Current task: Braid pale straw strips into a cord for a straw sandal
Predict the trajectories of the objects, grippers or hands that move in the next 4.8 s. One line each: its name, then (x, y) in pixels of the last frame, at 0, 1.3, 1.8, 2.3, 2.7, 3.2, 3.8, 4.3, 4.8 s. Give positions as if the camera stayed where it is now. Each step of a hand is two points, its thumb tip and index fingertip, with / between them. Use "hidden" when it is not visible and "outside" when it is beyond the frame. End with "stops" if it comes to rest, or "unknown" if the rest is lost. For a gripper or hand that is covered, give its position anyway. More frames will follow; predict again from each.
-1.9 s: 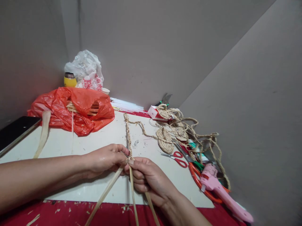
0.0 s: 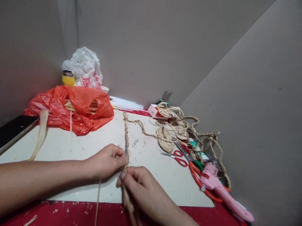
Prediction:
left hand: (131, 163)/(126, 170) (124, 167)/(126, 175) (125, 182)/(129, 178) (123, 164)/(126, 170) (124, 165)/(124, 174) (125, 168)/(120, 175) (126, 173)/(121, 174) (133, 169)/(125, 175) (128, 170)/(122, 175)
right hand: (121, 172)/(118, 185) (126, 161)/(128, 175) (123, 161)/(128, 178) (124, 162)/(126, 174) (124, 165)/(128, 175) (127, 168)/(133, 179) (121, 193)/(129, 212) (127, 161)/(122, 172) (126, 166)/(133, 183)

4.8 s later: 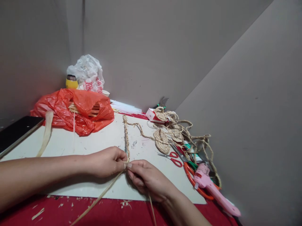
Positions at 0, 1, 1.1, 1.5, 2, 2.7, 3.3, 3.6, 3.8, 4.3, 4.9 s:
braided straw cord: (127, 146) (128, 149) (130, 150) (129, 150) (129, 155) (131, 150) (129, 146) (128, 149) (131, 149) (131, 150) (129, 146)
wide pale straw strip: (47, 135) (47, 135) (47, 135) (42, 127) (72, 148) (119, 181) (118, 180) (121, 185) (124, 197) (119, 188) (118, 181)
left hand: (128, 167)/(123, 172) outside (146, 223)/outside (61, 112)/(50, 116) unknown
right hand: (127, 164)/(133, 179) (128, 166)/(127, 172) (129, 166)/(129, 172) (129, 166)/(129, 172) (129, 170)/(128, 173) (129, 169)/(129, 175) (124, 168)/(126, 176) (124, 169)/(129, 179) (122, 171)/(132, 181) (122, 170)/(134, 179) (125, 165)/(129, 174)

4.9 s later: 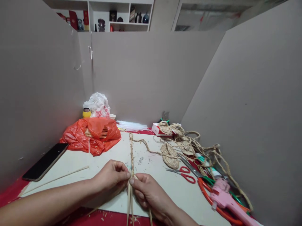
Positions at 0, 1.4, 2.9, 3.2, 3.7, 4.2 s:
left hand: (134, 175)/(129, 177) (135, 176)/(130, 180) (131, 176)/(130, 180) (135, 175)/(130, 180) (136, 176)/(131, 178) (135, 179)/(130, 188)
right hand: (129, 177)/(135, 187) (131, 172)/(133, 185) (131, 184)/(138, 188) stops

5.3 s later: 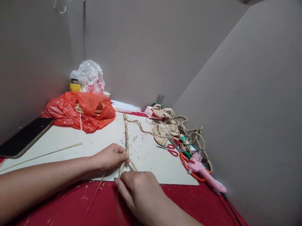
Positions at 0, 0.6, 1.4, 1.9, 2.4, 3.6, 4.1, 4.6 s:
left hand: (131, 158)/(127, 163) (131, 158)/(127, 166) (118, 186)/(122, 187) (129, 156)/(129, 160) (128, 159)/(127, 165) (135, 160)/(131, 167) (125, 161)/(120, 170) unknown
right hand: (122, 174)/(125, 185) (125, 152)/(130, 168) (124, 156)/(126, 165) (128, 154)/(129, 164) (128, 159)/(132, 168) (132, 154)/(129, 162) (128, 158)/(132, 170) (128, 159)/(129, 167)

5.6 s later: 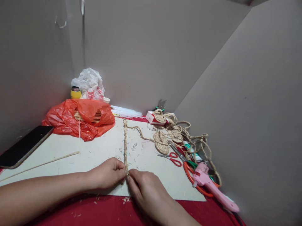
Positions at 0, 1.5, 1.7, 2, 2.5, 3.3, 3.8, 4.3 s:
braided straw cord: (126, 151) (121, 128) (127, 117) (134, 104) (126, 109) (129, 112) (126, 113) (135, 107)
right hand: (130, 176)/(131, 186) (132, 108)/(135, 110) (140, 101)/(140, 104) (139, 101)/(138, 100) (128, 109)/(125, 107) (131, 109)/(129, 110) (128, 111)/(129, 112) (144, 106)/(144, 107)

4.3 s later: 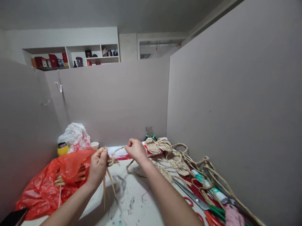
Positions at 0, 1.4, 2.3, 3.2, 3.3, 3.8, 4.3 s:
braided straw cord: (116, 154) (120, 153) (119, 157) (124, 161) (124, 164) (127, 166) (132, 167)
left hand: (108, 149)/(105, 158) (105, 153)/(102, 158) (118, 159)/(119, 165) (120, 172)/(124, 172) (121, 173)/(126, 171) (126, 181)/(129, 181) (127, 183)/(127, 187)
right hand: (128, 148)/(129, 149) (148, 130)/(146, 125) (122, 152)/(122, 153) (127, 158)/(125, 158) (125, 161)/(125, 159) (127, 168)/(129, 170) (135, 156)/(142, 158)

